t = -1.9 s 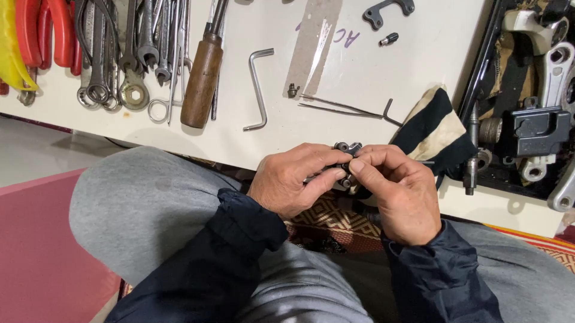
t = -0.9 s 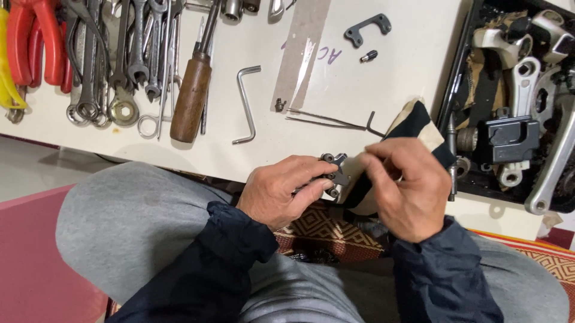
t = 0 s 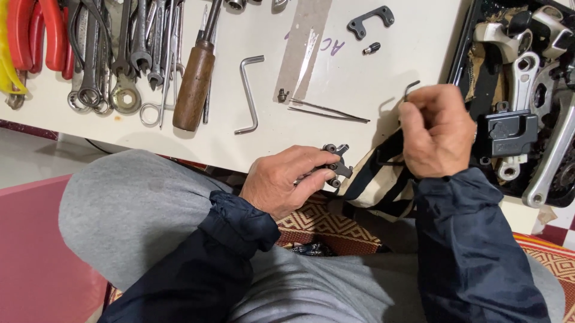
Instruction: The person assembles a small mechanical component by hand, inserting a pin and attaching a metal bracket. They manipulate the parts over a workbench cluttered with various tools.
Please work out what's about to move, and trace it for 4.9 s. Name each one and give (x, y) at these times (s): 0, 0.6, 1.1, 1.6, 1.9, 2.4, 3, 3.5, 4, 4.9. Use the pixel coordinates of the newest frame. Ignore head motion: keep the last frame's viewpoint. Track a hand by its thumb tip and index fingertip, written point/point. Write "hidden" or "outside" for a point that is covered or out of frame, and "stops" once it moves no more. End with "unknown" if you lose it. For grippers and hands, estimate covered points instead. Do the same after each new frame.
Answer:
black L-shaped hex key: (406, 95) (371, 164) (359, 173) (344, 175) (342, 176) (353, 178) (343, 174) (355, 176) (356, 169) (353, 177)
right hand: (409, 107)/(413, 100) (368, 176)/(392, 129) (356, 184)/(373, 142) (361, 172)/(351, 159) (366, 192)/(338, 164) (366, 204)/(345, 169) (350, 181)/(354, 193) (373, 183)/(367, 178) (376, 175)/(365, 170) (345, 202)/(367, 196)

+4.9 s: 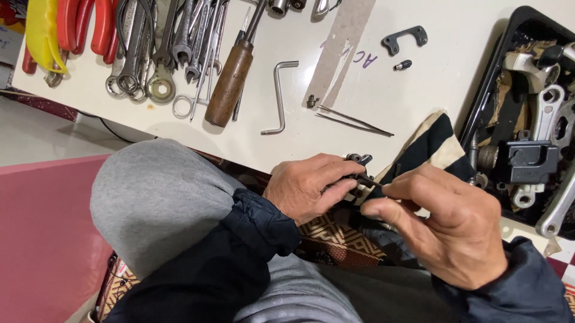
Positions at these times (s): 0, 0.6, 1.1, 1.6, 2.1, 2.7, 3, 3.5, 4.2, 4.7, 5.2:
right hand: (367, 210)/(388, 206) (404, 185)/(403, 181) (389, 193)/(385, 179) (405, 202)/(382, 177) (372, 207)/(384, 207) (408, 192)/(403, 185) (394, 192)/(403, 194) (391, 184)/(382, 215) (399, 220)/(383, 189) (364, 203)/(383, 204) (402, 163)/(395, 169)

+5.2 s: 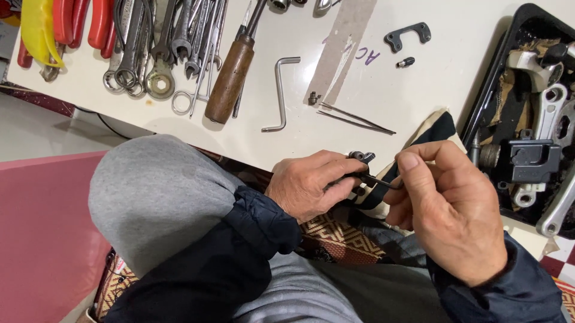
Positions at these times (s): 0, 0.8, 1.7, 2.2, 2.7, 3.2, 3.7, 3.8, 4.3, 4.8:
black bicycle brake caliper: (358, 172) (358, 172) (368, 173) (371, 191) (401, 207) (397, 205) (388, 202) (387, 201) (386, 194) (383, 182)
black L-shaped hex key: (387, 185) (403, 154) (404, 133) stops
left hand: (349, 182)/(360, 166) (351, 181)/(361, 168) (364, 200)/(353, 146) (360, 170)/(377, 157) (439, 271)/(418, 178) (386, 186)/(409, 177) (379, 182)/(399, 172) (379, 181)/(400, 172) (378, 175)/(397, 164) (367, 170)/(377, 149)
right hand: (407, 160)/(400, 166) (407, 165)/(408, 164) (368, 207)/(384, 160) (367, 220)/(395, 183) (389, 240)/(427, 194) (380, 244)/(416, 187) (376, 238)/(404, 178) (375, 238)/(406, 175) (370, 229)/(421, 165) (395, 215)/(401, 181)

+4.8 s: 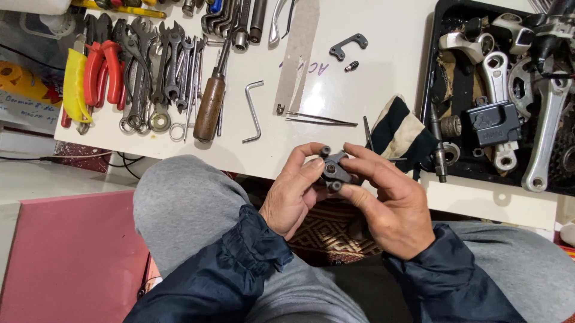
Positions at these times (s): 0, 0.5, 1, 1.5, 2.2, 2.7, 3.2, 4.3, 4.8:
black bicycle brake caliper: (332, 170) (340, 176) (343, 176) (341, 176) (318, 187) (324, 189) (321, 191) (324, 174) (330, 168)
left hand: (317, 162)/(327, 147) (322, 167)/(329, 156) (338, 184)/(348, 161) (335, 179)/(342, 158) (315, 168)/(336, 171) (317, 169)/(334, 184) (316, 169)/(331, 185) (308, 156)/(329, 156) (313, 163)/(321, 150)
right hand: (345, 194)/(342, 165) (362, 179)/(351, 162) (369, 179)/(358, 169) (365, 182)/(358, 168) (321, 210)/(325, 158) (322, 219)/(330, 169) (330, 217)/(327, 170) (316, 203)/(330, 154) (311, 185)/(335, 138)

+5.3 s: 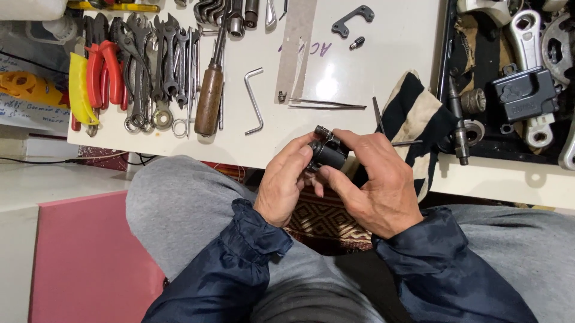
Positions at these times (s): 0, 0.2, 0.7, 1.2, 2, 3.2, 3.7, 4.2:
left hand: (304, 148)/(319, 134) (304, 149)/(317, 133) (304, 150)/(320, 133) (319, 154)/(318, 133) (332, 160)/(322, 137) (331, 166)/(323, 138) (336, 162)/(327, 135) (336, 163)/(326, 134)
right hand: (322, 169)/(334, 127) (325, 166)/(333, 131) (329, 168)/(339, 137) (317, 186)/(339, 122) (330, 163)/(336, 138) (333, 169)/(340, 140) (338, 167)/(340, 143) (394, 145)/(392, 133)

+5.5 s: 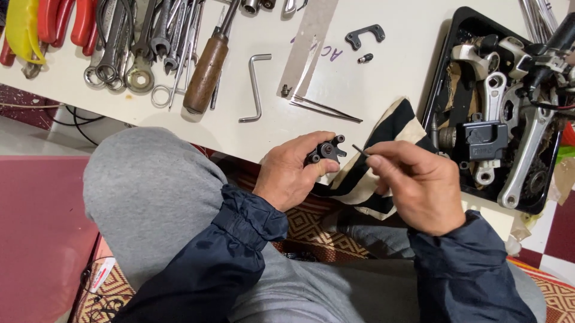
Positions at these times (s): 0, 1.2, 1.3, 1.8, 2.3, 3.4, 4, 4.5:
black bicycle brake caliper: (326, 151) (328, 153) (327, 152) (328, 153) (327, 154) (329, 157) (329, 158) (328, 164)
black L-shaped hex key: (363, 153) (341, 149) (340, 149) (339, 150) (339, 149) (346, 155) (342, 160) (354, 132)
left hand: (333, 168)/(333, 138) (326, 169)/(331, 137) (329, 169)/(330, 137) (328, 169)/(331, 138) (328, 169)/(332, 139) (324, 172)/(334, 143) (330, 173)/(336, 145) (335, 180)/(337, 158)
right hand: (371, 164)/(368, 154) (358, 150)/(343, 145) (359, 149)/(343, 144) (361, 152)/(344, 145) (361, 149)/(344, 142) (351, 159)/(348, 150) (373, 168)/(345, 156) (355, 162)/(343, 155)

